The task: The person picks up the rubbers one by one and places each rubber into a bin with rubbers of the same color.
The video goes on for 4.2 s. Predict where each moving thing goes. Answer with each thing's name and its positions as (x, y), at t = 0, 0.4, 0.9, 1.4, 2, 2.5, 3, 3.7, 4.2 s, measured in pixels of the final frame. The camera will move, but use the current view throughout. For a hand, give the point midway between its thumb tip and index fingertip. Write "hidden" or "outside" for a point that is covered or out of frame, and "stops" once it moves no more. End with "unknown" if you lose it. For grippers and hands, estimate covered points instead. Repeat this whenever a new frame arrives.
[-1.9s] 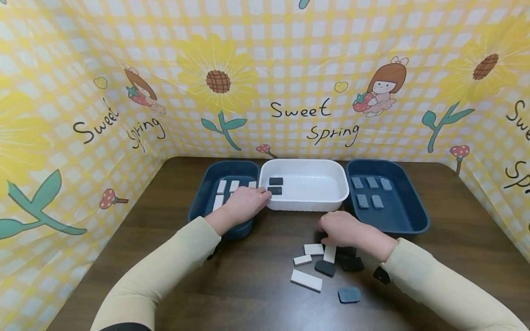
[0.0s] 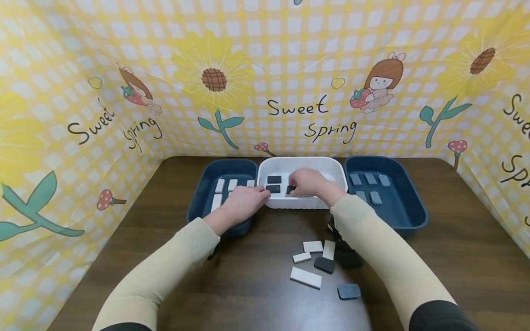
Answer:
right hand: (282, 191) (281, 194) (282, 193) (282, 192) (282, 184) (290, 181) (304, 193) (327, 236) (332, 245)

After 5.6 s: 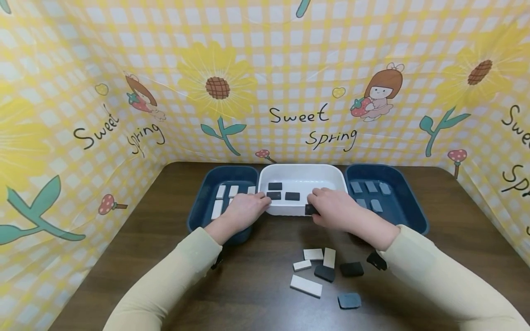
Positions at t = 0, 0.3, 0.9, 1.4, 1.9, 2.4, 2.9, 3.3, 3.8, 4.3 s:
black rubber: (311, 210) (300, 192) (290, 184) stops
right hand: (303, 210) (292, 195) (281, 184) (285, 184) (286, 183) (284, 182) (281, 172) (282, 179) (288, 231) (287, 260)

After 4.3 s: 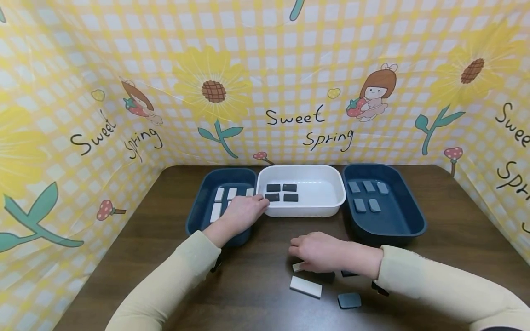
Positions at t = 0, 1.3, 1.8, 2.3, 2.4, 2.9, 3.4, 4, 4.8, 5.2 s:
small white rubber: (299, 267) (297, 267) (297, 266) (287, 244) (284, 239) (264, 219) (242, 199) (232, 198) hidden hidden
left hand: (260, 208) (258, 205) (218, 190) (192, 195) stops
right hand: (286, 261) (286, 266) (286, 266) (276, 245) (273, 240) (253, 219) (229, 201) (221, 198) (228, 203) (230, 210)

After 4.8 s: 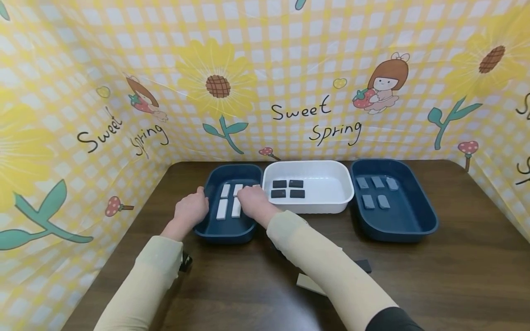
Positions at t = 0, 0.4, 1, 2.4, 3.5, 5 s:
long white rubber: (311, 284) (311, 284) (311, 284) (311, 284) hidden (254, 232)
right hand: (234, 199) (236, 207) (237, 208) (258, 205) (296, 290) (242, 231)

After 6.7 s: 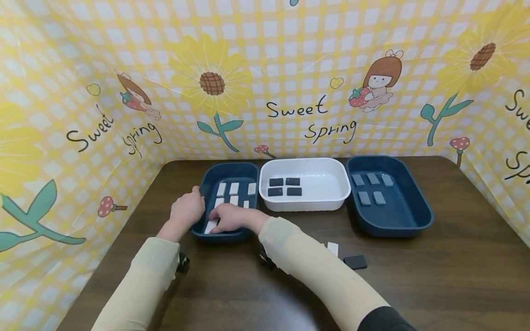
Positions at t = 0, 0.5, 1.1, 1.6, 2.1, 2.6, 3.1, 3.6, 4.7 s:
medium white rubber: (317, 249) (317, 249) (317, 249) (317, 249) (317, 249) (317, 249) (317, 249) (316, 249) (302, 235)
right hand: (201, 225) (203, 226) (203, 225) (214, 222) (227, 230) (271, 234) (308, 233) (302, 248) (288, 236)

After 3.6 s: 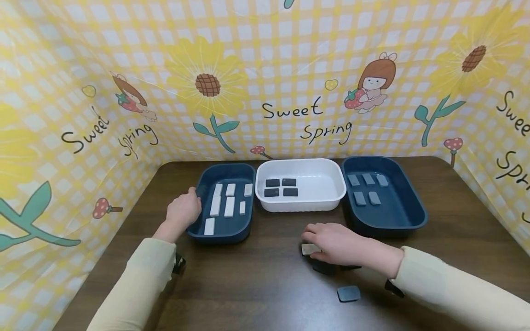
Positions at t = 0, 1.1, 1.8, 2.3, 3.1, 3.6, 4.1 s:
medium white rubber: (311, 249) (297, 236) (249, 210) (223, 206) (223, 222) (224, 226) hidden
right hand: (298, 248) (284, 236) (239, 213) (211, 207) (213, 221) stops

